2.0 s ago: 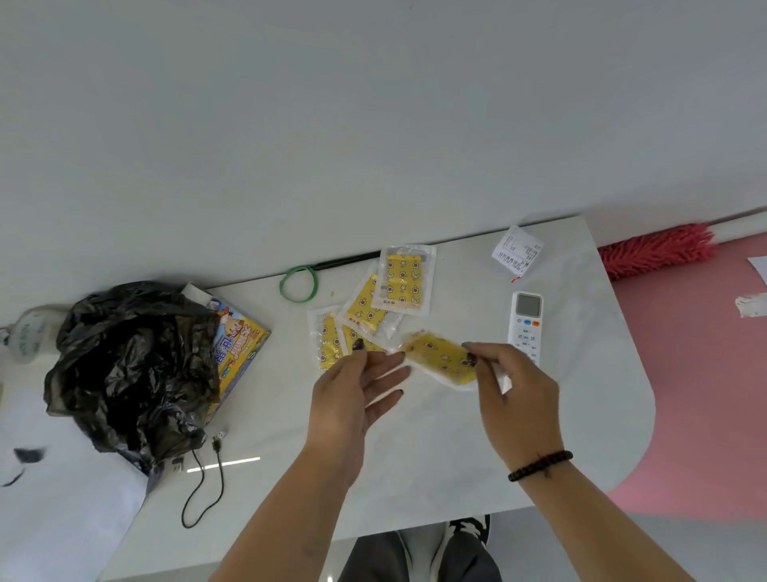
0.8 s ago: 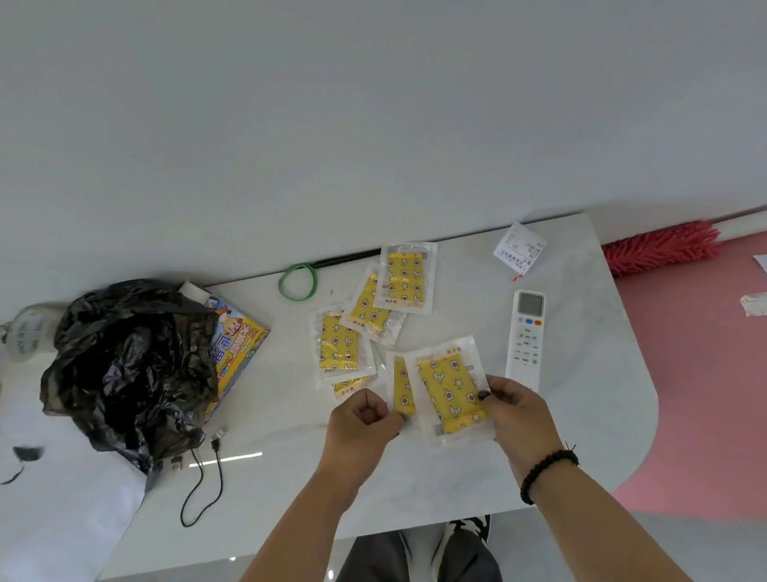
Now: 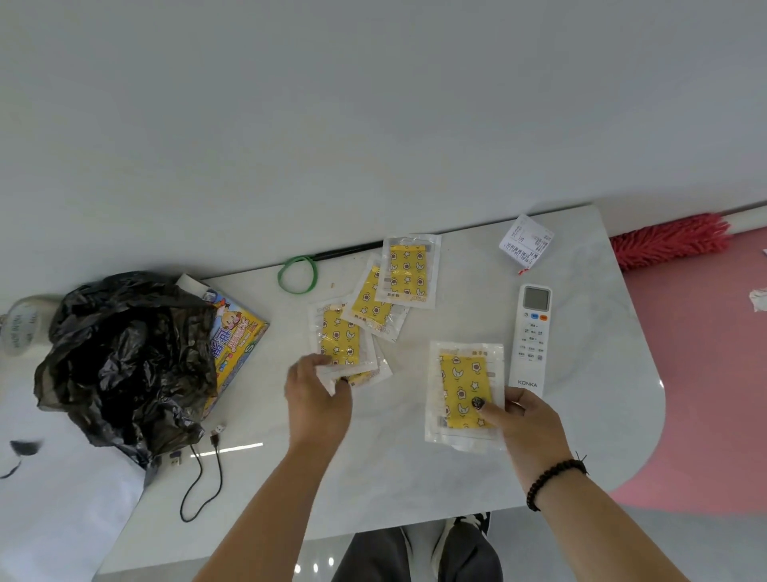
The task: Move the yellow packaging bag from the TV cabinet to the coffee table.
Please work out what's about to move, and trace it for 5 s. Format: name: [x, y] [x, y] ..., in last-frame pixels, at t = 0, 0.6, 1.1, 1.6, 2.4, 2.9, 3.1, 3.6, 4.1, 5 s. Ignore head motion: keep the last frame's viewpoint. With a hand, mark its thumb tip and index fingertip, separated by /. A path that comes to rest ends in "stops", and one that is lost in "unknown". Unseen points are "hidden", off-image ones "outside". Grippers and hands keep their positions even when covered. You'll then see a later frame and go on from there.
yellow packet in clear wrapper: [466, 391] [473, 403] [458, 376] hidden hidden hidden hidden hidden hidden hidden
small stack of yellow packets: [342, 337] [345, 340] [248, 371] hidden hidden hidden hidden hidden hidden hidden
left hand: [341, 379]/[329, 357] [355, 357]/[346, 367] [298, 395]/[284, 389] outside unknown
right hand: [473, 406]/[481, 395] [481, 413]/[475, 408] [470, 395]/[458, 377] unknown

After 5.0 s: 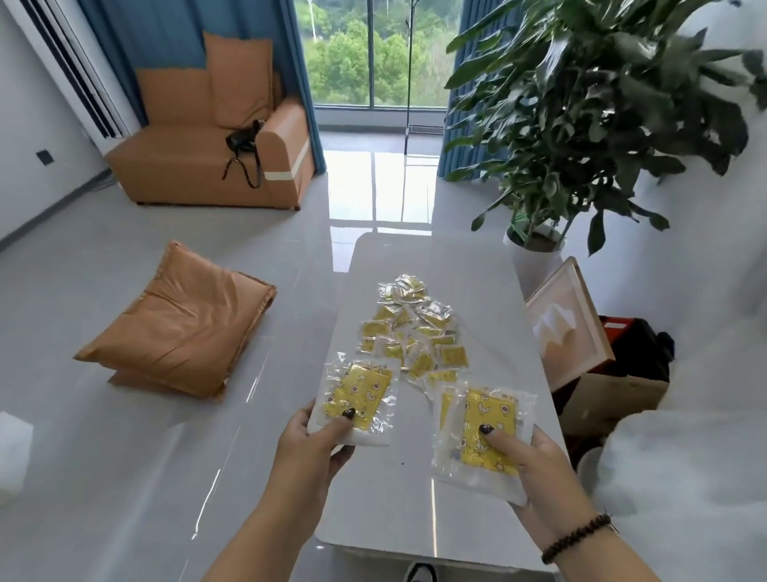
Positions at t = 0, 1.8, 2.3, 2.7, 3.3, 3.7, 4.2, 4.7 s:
yellow packet in clear wrapper: [489, 432] [419, 327] [423, 329] [423, 329] [423, 329] [423, 329] hidden hidden
small stack of yellow packets: [358, 396] [388, 360] [388, 360] [388, 360] [388, 360] [388, 360] hidden hidden
left hand: [348, 420]/[342, 399] [372, 342]/[366, 336] [397, 278]/[400, 268] [399, 255]/[414, 241] [464, 387]/[500, 379] unknown
right hand: [481, 435]/[477, 415] [427, 326]/[438, 329] [446, 288]/[441, 282] [460, 258]/[453, 243] [571, 504]/[574, 466] unknown

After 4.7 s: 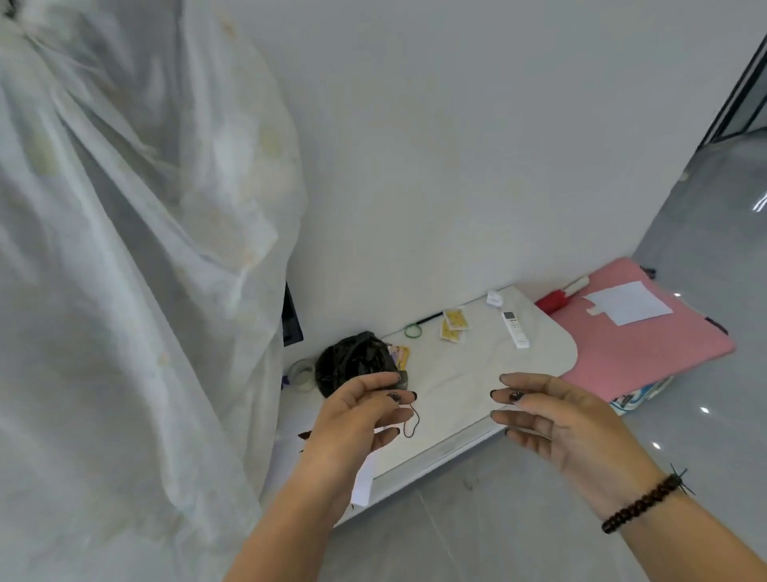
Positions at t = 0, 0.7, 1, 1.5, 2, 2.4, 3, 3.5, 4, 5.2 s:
pair of yellow packets: [453, 325] [453, 325] [453, 325] [453, 325] [457, 322] [466, 300] [543, 256] [573, 319] outside hidden
left hand: [394, 401]/[402, 380] [495, 300]/[499, 292] [484, 301]/[476, 300] [461, 329]/[459, 332] [460, 322]/[444, 337] [465, 302]/[463, 304] [547, 256]/[553, 254] [596, 339]/[592, 326] outside unknown
right hand: [512, 401]/[498, 384] [581, 296]/[570, 289] [556, 272]/[550, 265] [506, 307]/[502, 302] [492, 335]/[489, 332] [503, 316]/[498, 313] [561, 248]/[553, 250] [610, 319]/[596, 319] outside unknown

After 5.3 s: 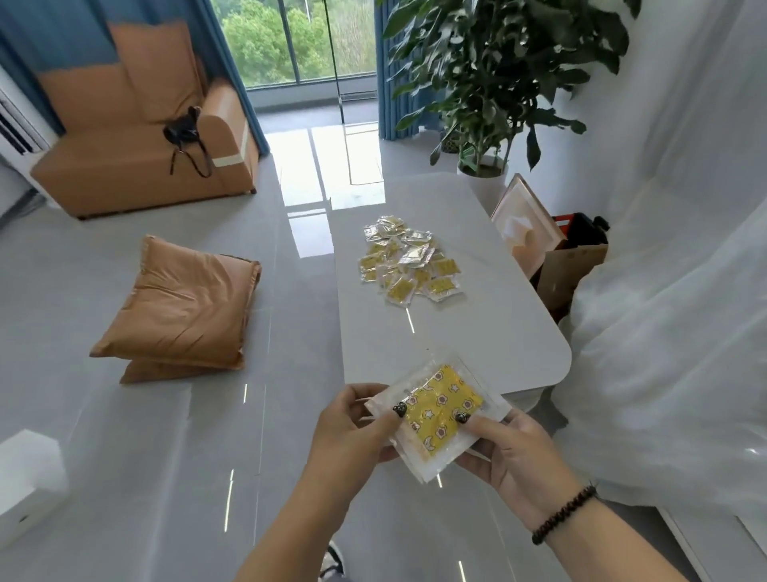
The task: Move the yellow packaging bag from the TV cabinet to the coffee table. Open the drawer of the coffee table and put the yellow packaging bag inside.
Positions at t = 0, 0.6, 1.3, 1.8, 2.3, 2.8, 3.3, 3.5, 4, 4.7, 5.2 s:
pair of yellow packets: [439, 412] [312, 265] [328, 180] [337, 185] [361, 235] [382, 256] stops
white drawer with metal handle: hidden hidden hidden hidden hidden hidden hidden [337, 278] [337, 278] [358, 300] [344, 305]
left hand: [397, 416]/[394, 397] [282, 250]/[284, 242] [307, 171]/[310, 169] [325, 170]/[330, 169] [353, 218]/[355, 218] [343, 233]/[349, 235] [324, 239]/[330, 240] [323, 251]/[328, 252] [330, 275]/[337, 274] [326, 264]/[335, 263] [311, 255]/[322, 252]
right hand: [456, 424]/[455, 401] [325, 262]/[334, 259] [335, 178]/[345, 178] [333, 184]/[337, 182] [339, 228]/[341, 224] [342, 248]/[345, 245] [324, 260]/[328, 258] [323, 274]/[326, 270] [324, 283]/[333, 278] [330, 292]/[343, 291] [302, 288]/[314, 294]

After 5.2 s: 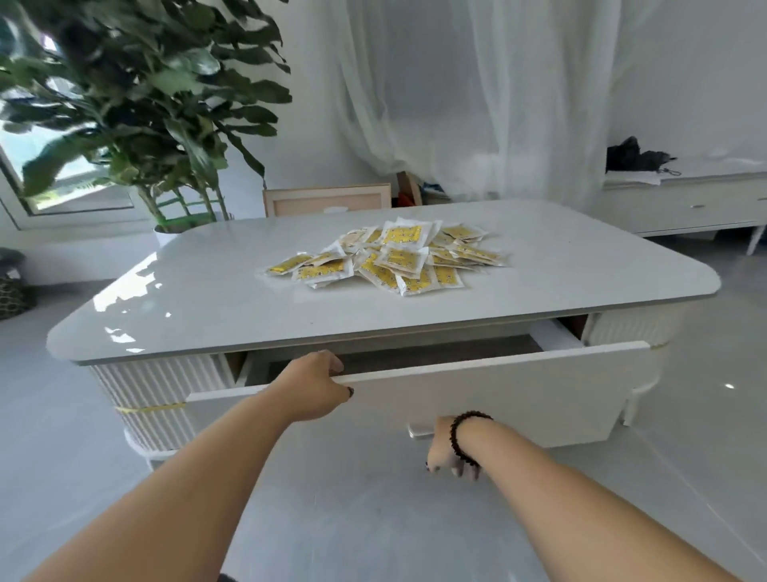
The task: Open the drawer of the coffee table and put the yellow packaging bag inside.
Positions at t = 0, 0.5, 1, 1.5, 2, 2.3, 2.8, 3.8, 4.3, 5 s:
pair of yellow packets: [401, 259] [401, 259] [401, 259] [401, 259] [401, 259] [401, 259] [409, 258] [418, 250] [382, 279] [335, 276]
yellow packet in clear wrapper: [378, 271] [378, 271] [378, 271] [378, 271] [378, 271] [378, 271] [378, 271] [365, 277] [373, 280] [332, 277]
white drawer with metal handle: [429, 414] [438, 448] [444, 468] [423, 439] stops
left hand: [351, 388]/[343, 363] [349, 445]/[339, 408] [342, 457]/[341, 424] [370, 377]/[369, 360] [378, 298]/[382, 286] [370, 285]/[375, 276] [365, 285]/[370, 277] [354, 272]/[362, 266] [374, 284]/[374, 272] [335, 277]/[295, 260]
right hand: [431, 466]/[438, 444] [465, 420]/[451, 398] [475, 446]/[475, 433] [444, 369]/[440, 368] [446, 278]/[434, 276] [427, 266]/[429, 275] [403, 274]/[418, 274] [429, 268]/[427, 268] [390, 294]/[396, 298] [389, 287]/[432, 275]

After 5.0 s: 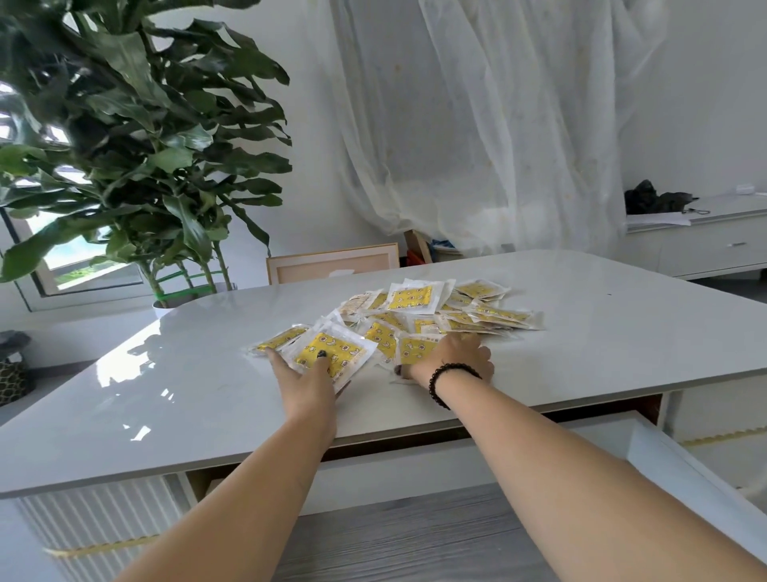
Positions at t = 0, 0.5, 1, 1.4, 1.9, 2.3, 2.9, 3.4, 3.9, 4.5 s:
pair of yellow packets: [330, 353] [336, 355] [336, 356] [299, 383] [345, 469] outside outside outside outside outside
yellow packet in clear wrapper: [327, 354] [336, 355] [337, 357] [302, 383] [353, 448] [389, 526] outside outside outside outside
bunch of yellow packets: [416, 350] [412, 358] [384, 345] [373, 342] [428, 395] [672, 446] [462, 554] [421, 548] [385, 555] outside
left hand: [326, 357]/[279, 337] [320, 364]/[321, 337] [318, 365]/[321, 340] [283, 379]/[298, 351] [344, 385]/[372, 430] [384, 467]/[391, 516] [377, 518]/[424, 558] [353, 525]/[407, 525] [327, 543]/[371, 555] outside/[339, 556]
right hand: [395, 366]/[448, 345] [398, 353]/[438, 343] [373, 354]/[397, 347] [385, 352]/[393, 337] [423, 421]/[430, 403] [600, 437]/[617, 422] outside/[469, 428] outside/[478, 436] outside/[468, 517] [472, 523]/[448, 487]

